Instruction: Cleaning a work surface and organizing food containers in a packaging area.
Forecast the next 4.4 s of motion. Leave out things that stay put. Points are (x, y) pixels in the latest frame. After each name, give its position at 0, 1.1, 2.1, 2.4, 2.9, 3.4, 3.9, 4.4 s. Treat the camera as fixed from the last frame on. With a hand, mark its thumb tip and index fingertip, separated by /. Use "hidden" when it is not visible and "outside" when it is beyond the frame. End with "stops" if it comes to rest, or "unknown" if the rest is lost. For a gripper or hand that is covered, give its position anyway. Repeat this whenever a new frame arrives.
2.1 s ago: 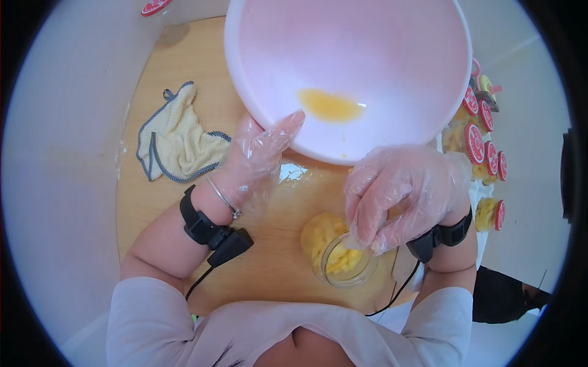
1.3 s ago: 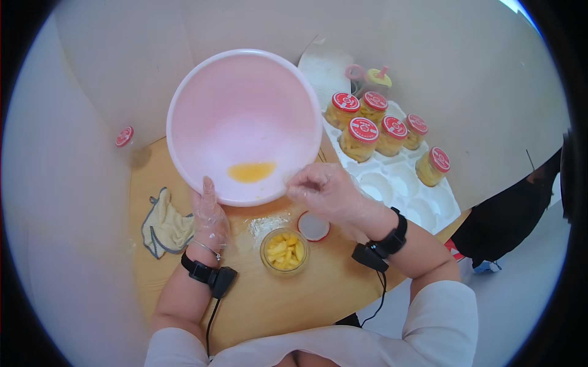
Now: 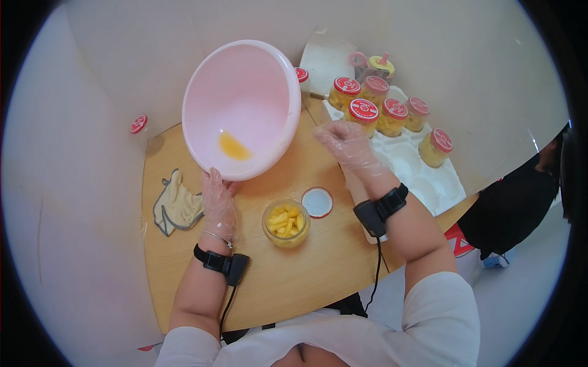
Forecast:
red-lidded jar of yellow fruit: (435, 148) (435, 148) (435, 148) (432, 150) (453, 114) (405, 83) (406, 89) (385, 93)
left hand: (212, 169)/(213, 158) (230, 174)/(228, 169) (232, 174)/(228, 166) (229, 174)/(226, 168) (228, 175)/(224, 168) (228, 176)/(225, 171) (232, 175)/(231, 170) (228, 171)/(229, 168)
right hand: (315, 135)/(319, 139) (315, 142)/(318, 143) (432, 121)/(449, 110) (429, 144)/(444, 132) (459, 99)/(471, 93) (404, 65)/(419, 61) (400, 75)/(411, 71) (296, 123)/(316, 97)

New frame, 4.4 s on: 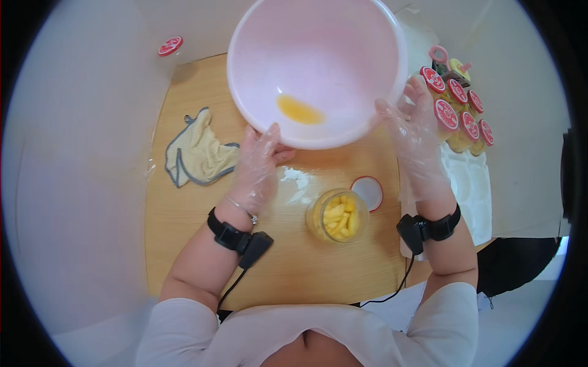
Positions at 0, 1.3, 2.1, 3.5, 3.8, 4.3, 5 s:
pink plastic basin: (317, 64) (401, 56) (395, 64) (326, 95) (313, 101) (295, 98) (302, 94)
cream cloth with gray trim: (198, 151) (178, 117) (316, 141) (187, 147) (183, 141) (187, 150) (195, 166)
left hand: (277, 125)/(276, 121) (148, 93)/(166, 93) (328, 164)/(330, 120) (197, 155)/(192, 133) (193, 149)/(185, 128) unknown
right hand: (382, 98)/(409, 77) (448, 101)/(444, 98) (453, 103)/(447, 100) (395, 124)/(384, 116) (381, 126)/(370, 121) (373, 127)/(357, 110) (378, 183)/(379, 166)

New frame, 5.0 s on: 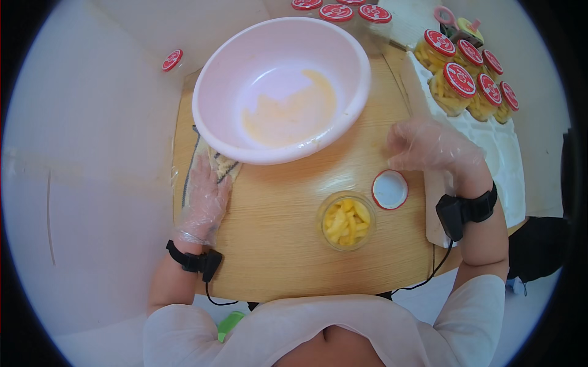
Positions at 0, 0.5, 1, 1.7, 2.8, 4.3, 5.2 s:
cream cloth with gray trim: (211, 170) (254, 206) (278, 189) (340, 148) (323, 189) (382, 167) (195, 181)
open glass jar of yellow fruit: (345, 220) (345, 220) (344, 191) (397, 95) (378, 96) stops
red jar lid with white underside: (390, 189) (390, 189) (390, 189) (390, 189) (390, 189) (424, 57) (385, 84)
left hand: (227, 180)/(213, 154) (274, 232)/(270, 200) (307, 214)/(317, 178) (355, 146)/(348, 117) (318, 229)/(339, 209) (404, 185)/(418, 163) (201, 181)/(196, 164)
right hand: (397, 166)/(398, 147) (372, 250)/(333, 191) (366, 224)/(375, 205) (398, 87)/(409, 82) (368, 225)/(370, 213) (408, 77)/(419, 82) (399, 86)/(400, 88)

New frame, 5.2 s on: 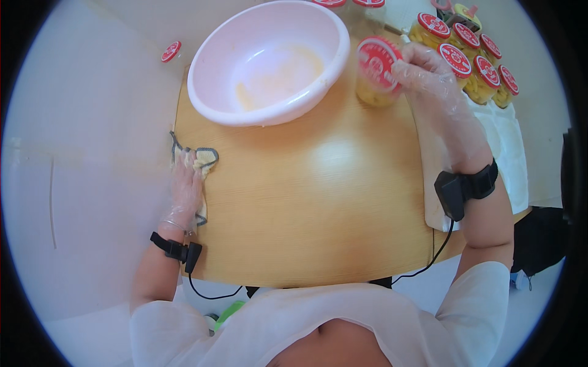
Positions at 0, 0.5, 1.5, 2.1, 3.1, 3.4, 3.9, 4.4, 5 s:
cream cloth with gray trim: (195, 170) (345, 186) (227, 143) (226, 141) (171, 194) (160, 140) (180, 133) (165, 124) (165, 124)
red jar lid with white underside: (379, 63) (376, 71) (386, 60) (385, 73) (379, 73) (376, 79) (374, 88) (349, 96) (359, 154)
left hand: (200, 170)/(195, 154) (351, 211)/(360, 186) (226, 145)/(224, 127) (235, 141)/(241, 127) (149, 184)/(159, 184) (151, 131)/(152, 129) (187, 152)/(182, 147) (173, 98)/(170, 97) (214, 90)/(186, 74)
right hand: (393, 65)/(395, 67) (403, 63)/(390, 59) (416, 51)/(400, 46) (414, 63)/(398, 56) (409, 65)/(394, 64) (400, 74)/(399, 73) (398, 87)/(398, 82) (369, 114)/(372, 104) (389, 72)/(390, 63)

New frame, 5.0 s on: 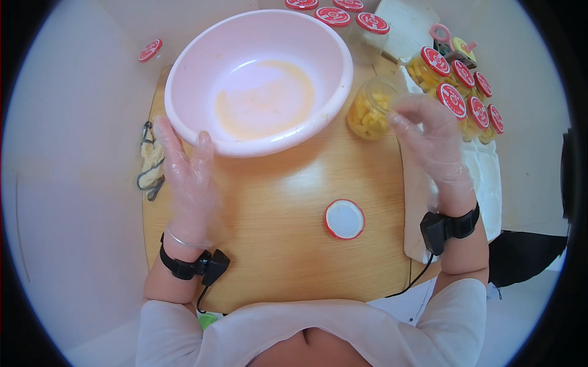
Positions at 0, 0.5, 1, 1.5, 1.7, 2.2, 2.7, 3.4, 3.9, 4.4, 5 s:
pink plastic basin: (259, 83) (264, 82) (259, 100) (196, 122) (205, 107) (232, 86) (245, 72) stops
clear plastic tray cover: hidden hidden hidden hidden hidden hidden hidden hidden (76, 171) (76, 171) (80, 159)
left hand: (207, 135)/(174, 108) (201, 125)/(201, 111) (181, 139)/(183, 117) (129, 177)/(138, 165) (139, 164)/(150, 153) (156, 164)/(168, 150) (146, 267)/(150, 241) (86, 207)/(93, 200) (81, 165)/(83, 159) (99, 162)/(99, 160) (85, 158)/(79, 167)
right hand: (388, 126)/(390, 116) (390, 122)/(394, 111) (390, 118)/(390, 96) (390, 108)/(396, 77) (388, 111)/(394, 82) (389, 117)/(392, 90) (429, 78)/(428, 55) (252, 144)/(241, 118) (225, 208)/(206, 176) (219, 202)/(208, 169) (219, 197)/(215, 161)

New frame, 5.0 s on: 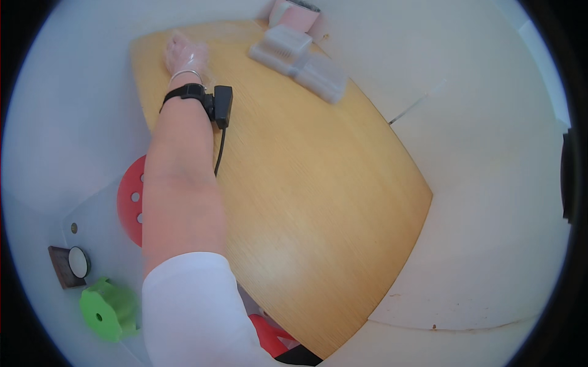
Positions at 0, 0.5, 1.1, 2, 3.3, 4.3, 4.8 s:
open glass jar of yellow fruit: (455, 330) (455, 330) (455, 330) (455, 330) (460, 305) (454, 306) (454, 306)
clear plastic tray cover: (210, 39) (211, 37) (190, 80) hidden (495, 286) (491, 296) (462, 318)
left hand: (202, 45)/(177, 36) (205, 54)/(202, 55) (188, 121)/(187, 116) unknown
right hand: (387, 359)/(392, 325) (386, 360)/(392, 326) (375, 358)/(378, 326) (444, 325)/(458, 310) (453, 309)/(457, 300) (458, 299)/(451, 295) (470, 309)/(467, 306)

